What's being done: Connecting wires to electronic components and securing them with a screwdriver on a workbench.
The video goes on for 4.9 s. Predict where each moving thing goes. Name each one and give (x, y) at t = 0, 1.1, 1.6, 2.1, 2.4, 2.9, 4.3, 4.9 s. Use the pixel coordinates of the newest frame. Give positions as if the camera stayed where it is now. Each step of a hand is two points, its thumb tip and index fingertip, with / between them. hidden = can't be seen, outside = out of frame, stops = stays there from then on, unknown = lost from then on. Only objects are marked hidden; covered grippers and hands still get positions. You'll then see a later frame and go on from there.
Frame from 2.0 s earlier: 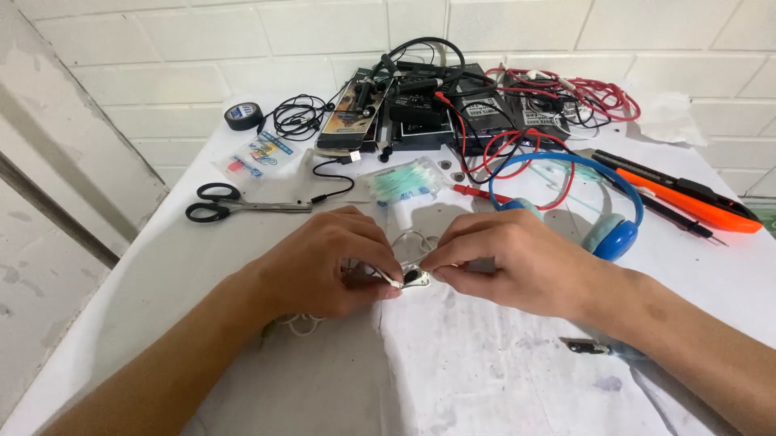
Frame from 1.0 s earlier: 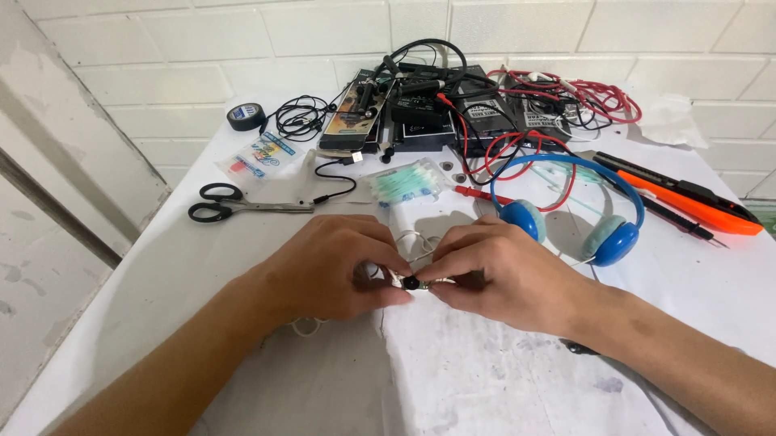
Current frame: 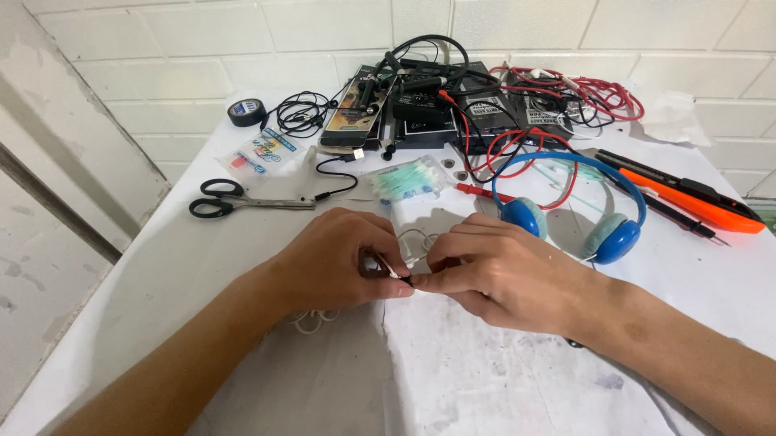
left hand: (410, 292)/(403, 282) (404, 298)/(402, 281) (390, 295)/(390, 279) stops
right hand: (442, 282)/(411, 286) (431, 294)/(408, 296) (437, 304)/(419, 304) (437, 294)/(414, 285) (434, 292)/(425, 287) (436, 298)/(428, 283) (432, 278)/(422, 275) (425, 282)/(422, 285)

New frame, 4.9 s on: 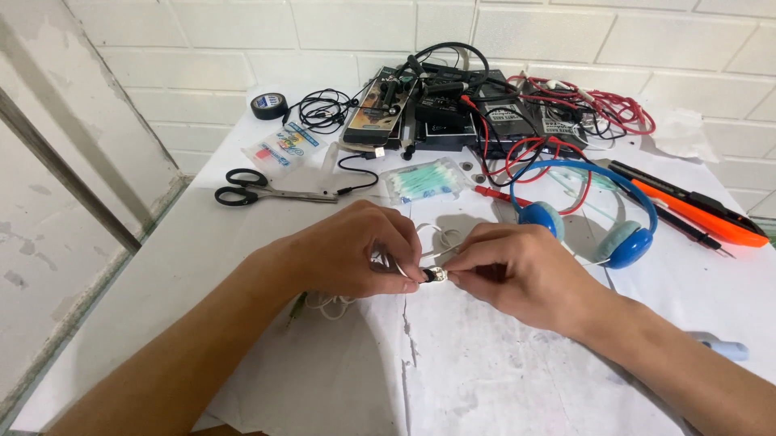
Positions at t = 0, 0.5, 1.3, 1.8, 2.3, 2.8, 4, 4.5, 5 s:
white earphone cable with inline control module: (432, 275) (430, 274) (426, 277) (440, 275) (441, 277) (443, 276) (445, 276) (465, 273) (473, 276)
left hand: (416, 288)/(428, 282) (414, 285)/(427, 277) (416, 275)/(426, 267) (415, 281)/(418, 280) (421, 284)/(418, 282) (424, 284)/(412, 281) (424, 308)/(425, 290) (434, 317)/(458, 281) (449, 295)/(446, 278)
right hand: (450, 276)/(447, 279) (454, 279)/(474, 289) (439, 285)/(434, 273) (457, 286)/(448, 274) (457, 287)/(448, 274) (455, 286)/(449, 276) (452, 287)/(445, 279) (466, 282)/(455, 273) (480, 287)/(472, 272)

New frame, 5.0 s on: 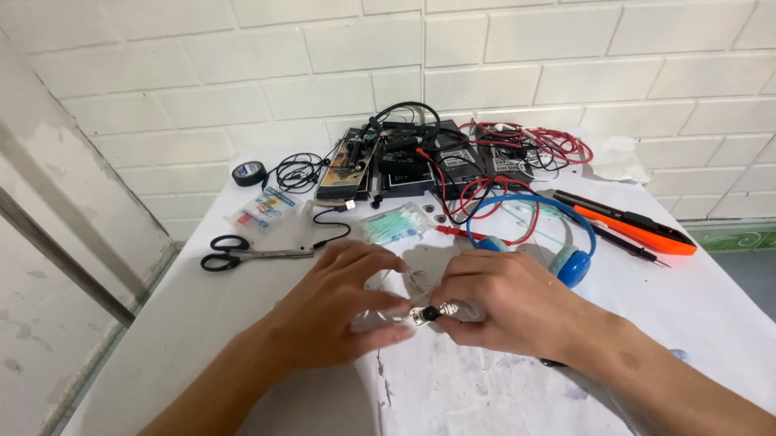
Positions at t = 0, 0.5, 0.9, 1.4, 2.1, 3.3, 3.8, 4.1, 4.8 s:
white earphone cable with inline control module: (430, 312) (432, 298) (424, 303) (441, 328) stops
small white plastic cover: hidden hidden hidden hidden hidden (424, 211) (418, 241) stops
small brush with light blue handle: (679, 356) (679, 356) (679, 356) (679, 356) (679, 356) (507, 232) (490, 256) (498, 265) (500, 270)
left hand: (410, 333)/(407, 317) (420, 303)/(416, 314) (421, 309)/(412, 329) (438, 346)/(423, 267) (506, 326)/(502, 309) (422, 213)/(441, 198) (475, 245)/(472, 245) (472, 250)/(478, 242) (475, 255)/(466, 246)
right hand: (439, 322)/(432, 309) (443, 306)/(432, 292) (431, 302)/(438, 314) (447, 309)/(450, 312) (656, 380)/(623, 330) (507, 242)/(490, 209) (500, 265)/(479, 225) (504, 262)/(471, 229) (502, 285)/(476, 239)

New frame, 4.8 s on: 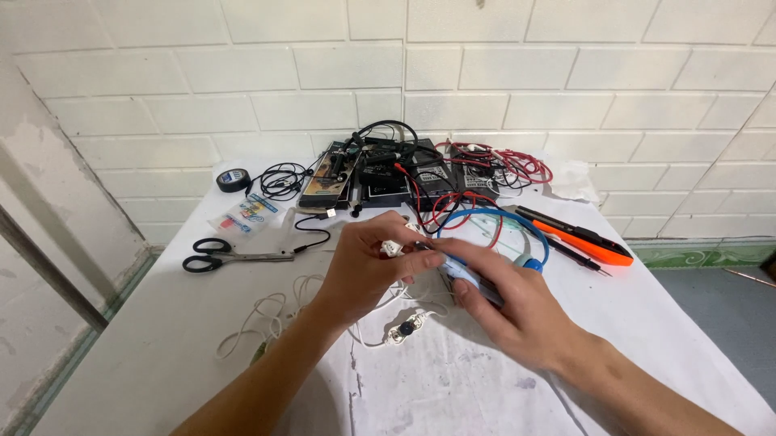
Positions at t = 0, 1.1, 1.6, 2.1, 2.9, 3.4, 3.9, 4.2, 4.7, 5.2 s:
small white plastic cover: (393, 247) (430, 239) (431, 237) (427, 237) (423, 233) (426, 226) (417, 218) (427, 232) (430, 241) (432, 243)
small brush with light blue handle: (463, 274) (482, 265) (480, 263) (469, 269) (493, 256) (468, 261) (478, 255) (466, 267) (478, 288) (479, 276)
left hand: (440, 259)/(433, 251) (434, 263)/(440, 218) (431, 259)/(434, 214) (432, 262)/(423, 205) (426, 255)/(376, 259) (424, 236)/(439, 204) (413, 228)/(432, 203) (422, 241)/(442, 210) (426, 250)/(444, 217) (438, 262)/(424, 210)
right hand: (462, 285)/(441, 245) (472, 267)/(449, 233) (472, 264)/(450, 228) (464, 272)/(440, 238) (478, 257)/(456, 223) (462, 263)/(441, 225) (478, 259)/(456, 220) (467, 267)/(441, 226) (466, 272)/(451, 247) (477, 266)/(463, 241)

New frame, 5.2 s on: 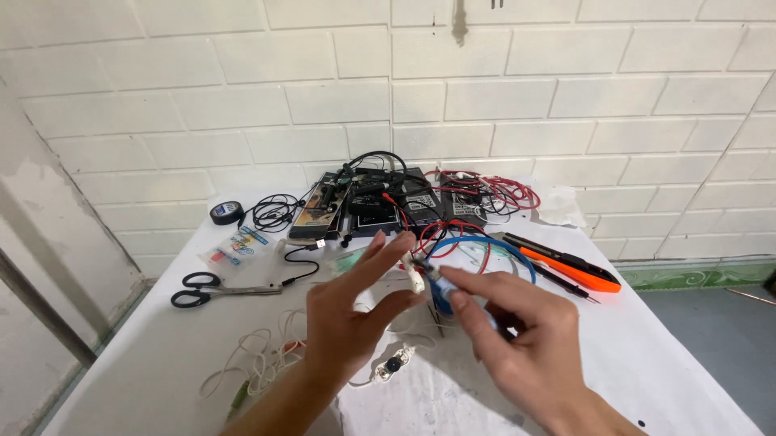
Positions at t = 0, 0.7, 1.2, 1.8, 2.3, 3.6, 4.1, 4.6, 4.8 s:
small white plastic cover: (412, 274) (396, 290) (413, 308) (408, 283) (426, 292) (403, 310) (408, 333) (420, 305) (419, 309)
small brush with light blue handle: (467, 304) (462, 317) (478, 346) (468, 334) (493, 336) (558, 386) (510, 401) stops
left hand: (419, 293)/(403, 242) (411, 311)/(377, 257) (429, 336)/(403, 266) (421, 308)/(401, 252) (429, 313)/(440, 269) (395, 316)/(424, 296) (385, 345)/(433, 249) (360, 279)/(408, 255) (400, 324)/(399, 300)
right hand: (456, 297)/(441, 272) (455, 316)/(442, 301) (465, 350)/(447, 323) (480, 341)/(453, 322) (502, 337)/(482, 326) (547, 399)/(528, 380) (413, 364)/(402, 294) (426, 321)/(428, 266) (424, 325)/(424, 274)

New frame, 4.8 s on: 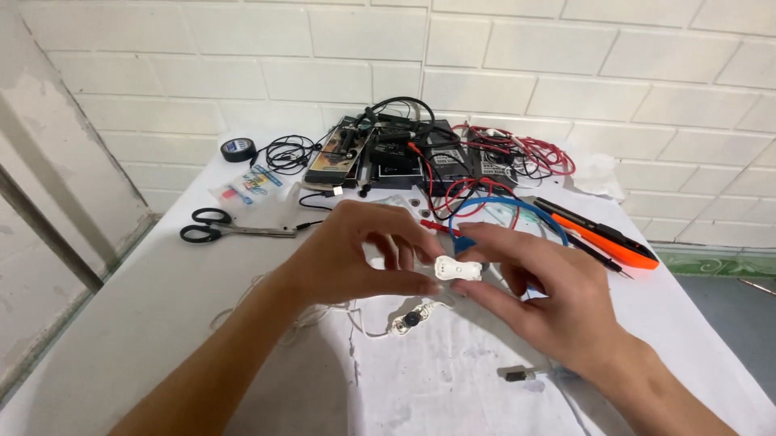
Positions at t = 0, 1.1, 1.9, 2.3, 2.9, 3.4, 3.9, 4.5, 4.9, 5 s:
white earphone cable with inline control module: (411, 319) (411, 319) (398, 328) (403, 325) (410, 318) (407, 324) (400, 308) (441, 292) (431, 245) (424, 234)
small white plastic cover: (457, 269) (408, 319) (404, 324) (398, 325) (406, 316) (401, 325) (403, 307) (455, 290) (441, 243) (433, 233)
small brush with light blue handle: (555, 373) (555, 373) (555, 373) (555, 373) (555, 373) (555, 373) (555, 373) (555, 373) (579, 368) (580, 362)
left hand: (435, 283)/(436, 258) (400, 228)/(403, 266) (384, 318)/(382, 328) (397, 328)/(383, 327) (400, 326)/(381, 322) (400, 337)/(383, 318) (404, 320)/(384, 305) (454, 289)/(434, 294) (443, 259)/(448, 261) (437, 246)/(442, 259)
right hand: (459, 287)/(467, 231) (412, 328)/(403, 313) (410, 333)/(399, 318) (407, 329)/(395, 320) (439, 307)/(413, 308) (463, 332)/(431, 326) (430, 311)/(414, 259) (466, 296)/(461, 283) (590, 380)/(564, 357) (592, 375)/(574, 358)

